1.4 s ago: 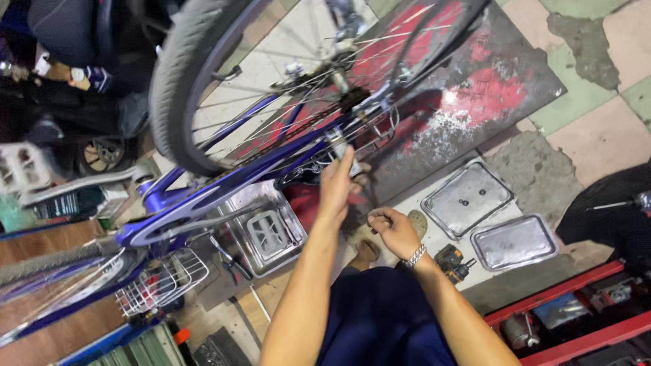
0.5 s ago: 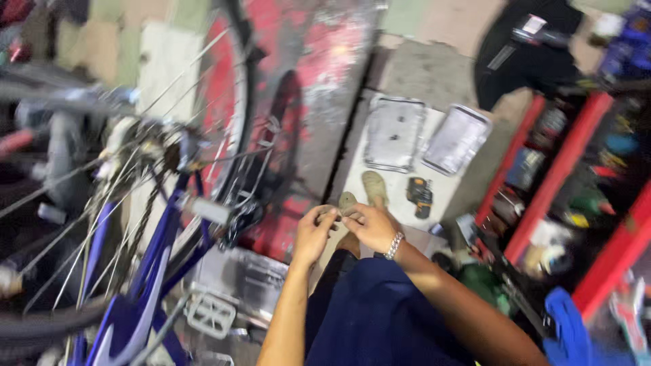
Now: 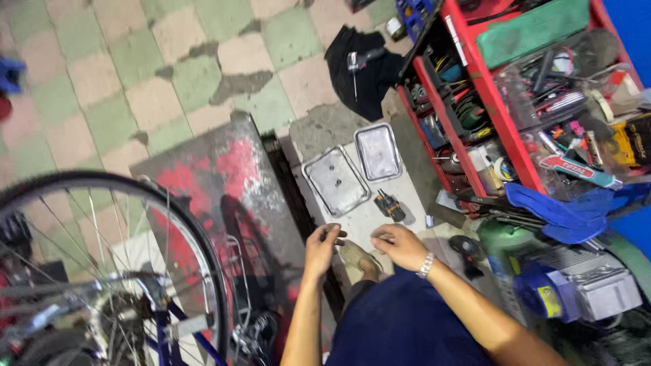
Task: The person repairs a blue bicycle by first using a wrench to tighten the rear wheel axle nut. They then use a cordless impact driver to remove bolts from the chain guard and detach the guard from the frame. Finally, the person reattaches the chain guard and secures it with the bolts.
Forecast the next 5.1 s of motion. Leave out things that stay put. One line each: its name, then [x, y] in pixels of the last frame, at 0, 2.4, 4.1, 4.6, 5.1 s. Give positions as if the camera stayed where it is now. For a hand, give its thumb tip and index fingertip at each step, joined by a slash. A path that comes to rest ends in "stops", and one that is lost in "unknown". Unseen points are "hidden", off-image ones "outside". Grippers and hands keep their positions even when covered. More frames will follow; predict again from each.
left hand: [336, 228]/[339, 228] outside unknown
right hand: [373, 241]/[372, 238] [489, 156]/[486, 149] unknown

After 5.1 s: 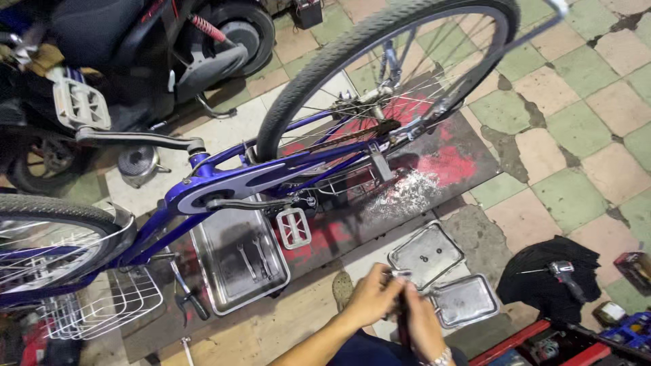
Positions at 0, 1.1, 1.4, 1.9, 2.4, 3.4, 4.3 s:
ratchet wrench with socket and red-black handle: [403, 310] [349, 196] [353, 202] [346, 199] [345, 203] [344, 210] [346, 215]
small silver spanner: [399, 273] [393, 178] [386, 172] [376, 164] [379, 172] [384, 188] [379, 173]
left hand: [401, 280]/[393, 274] [344, 170]/[345, 174] [345, 170]/[349, 179] [344, 168]/[347, 178] [343, 172]/[346, 184] [344, 177]/[347, 188] [344, 179]/[345, 188]
right hand: [413, 287]/[394, 304] [397, 185]/[394, 192] [390, 179]/[386, 178] [382, 170]/[378, 171] [378, 174]/[382, 171] [391, 199]/[388, 202] [385, 184]/[388, 184]

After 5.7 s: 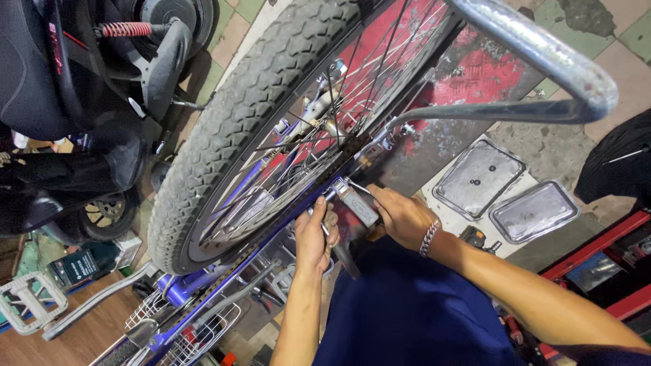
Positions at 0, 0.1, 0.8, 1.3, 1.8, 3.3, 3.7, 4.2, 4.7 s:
ratchet wrench with socket and red-black handle: [332, 242] [332, 241] [340, 234] [351, 224] [341, 209] [363, 222] [337, 205] stops
grey metal folding bicycle footrest: [359, 206] [359, 206] [356, 201] [357, 196] [358, 195] [359, 193] [359, 193] [360, 196] [360, 198]
left hand: [319, 198]/[329, 208] [320, 198]/[331, 207] [327, 195]/[335, 203] [334, 195]/[342, 199] [336, 190]/[346, 195] [337, 208]/[349, 196] [339, 199]/[340, 192] [330, 194]/[347, 199] [333, 197]/[340, 195]
right hand: [378, 205]/[371, 186] [379, 206]/[372, 187] [350, 198]/[356, 168] [366, 206]/[368, 163] [368, 202]/[371, 162] [373, 197]/[379, 161] [372, 197]/[378, 160] [370, 200]/[379, 168] [372, 205]/[381, 168]

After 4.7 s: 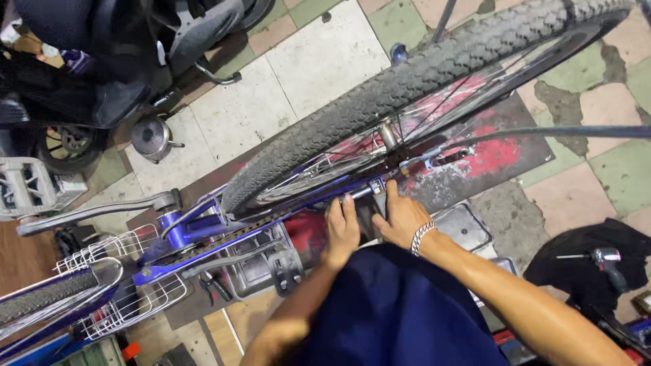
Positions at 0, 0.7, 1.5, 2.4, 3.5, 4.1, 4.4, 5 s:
ratchet wrench with socket and red-black handle: [349, 206] [358, 233] [359, 233] [348, 211] [361, 236] [350, 207] [369, 228] [370, 229]
left hand: [348, 196]/[351, 198] [352, 195]/[352, 207] [355, 195]/[357, 211] [357, 199]/[355, 203] [365, 212]/[362, 222] [356, 209]/[350, 207] [362, 204]/[370, 216] [362, 206]/[372, 216]

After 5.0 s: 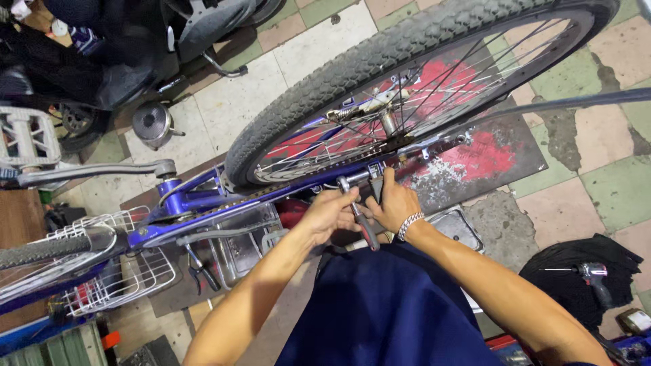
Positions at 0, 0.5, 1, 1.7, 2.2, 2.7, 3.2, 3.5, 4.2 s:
ratchet wrench with socket and red-black handle: [359, 213] [359, 214] [346, 192] [347, 199] [345, 197] [348, 203] [345, 213] stops
small silver spanner: hidden hidden hidden hidden hidden hidden [395, 207] [397, 201] [384, 196]
left hand: [353, 190]/[362, 202] [354, 190]/[361, 199] [352, 190]/[342, 194] [351, 192]/[348, 197] [350, 192]/[343, 196] [357, 200]/[352, 204] [348, 200]/[344, 199] [344, 203]/[339, 206] [346, 202]/[341, 204]
right hand: [369, 199]/[388, 177] [368, 197]/[387, 176] [369, 208]/[389, 172] [379, 201]/[388, 176] [381, 197]/[389, 175] [384, 190]/[390, 175] [407, 211]/[402, 213] [405, 219]/[404, 199] [391, 221]/[392, 200]

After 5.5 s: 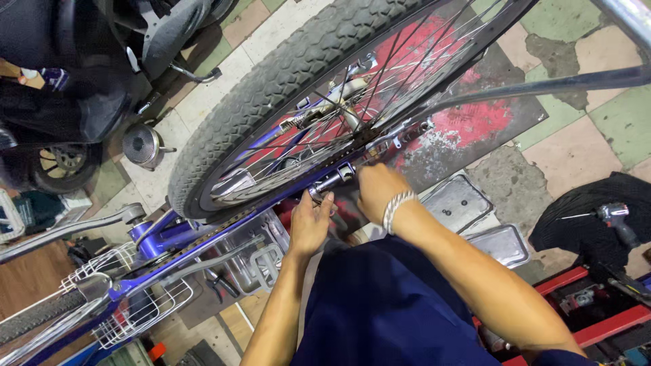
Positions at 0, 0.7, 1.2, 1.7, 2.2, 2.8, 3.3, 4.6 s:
ratchet wrench with socket and red-black handle: [328, 203] [335, 214] [324, 186] [328, 194] [331, 199] [340, 205] [330, 187] [344, 212]
left hand: [331, 196]/[326, 194] [325, 184]/[330, 197] [327, 185]/[318, 183] [331, 187]/[337, 202] [340, 196]/[342, 202] [334, 185]/[350, 199] [330, 188]/[326, 190] [336, 191]/[352, 203]
right hand: [365, 195]/[367, 180] [367, 183]/[361, 158] [368, 174]/[362, 151] [367, 179]/[363, 156] [367, 178]/[361, 154] [366, 181]/[366, 157] [376, 179]/[368, 155] [367, 187]/[365, 162]

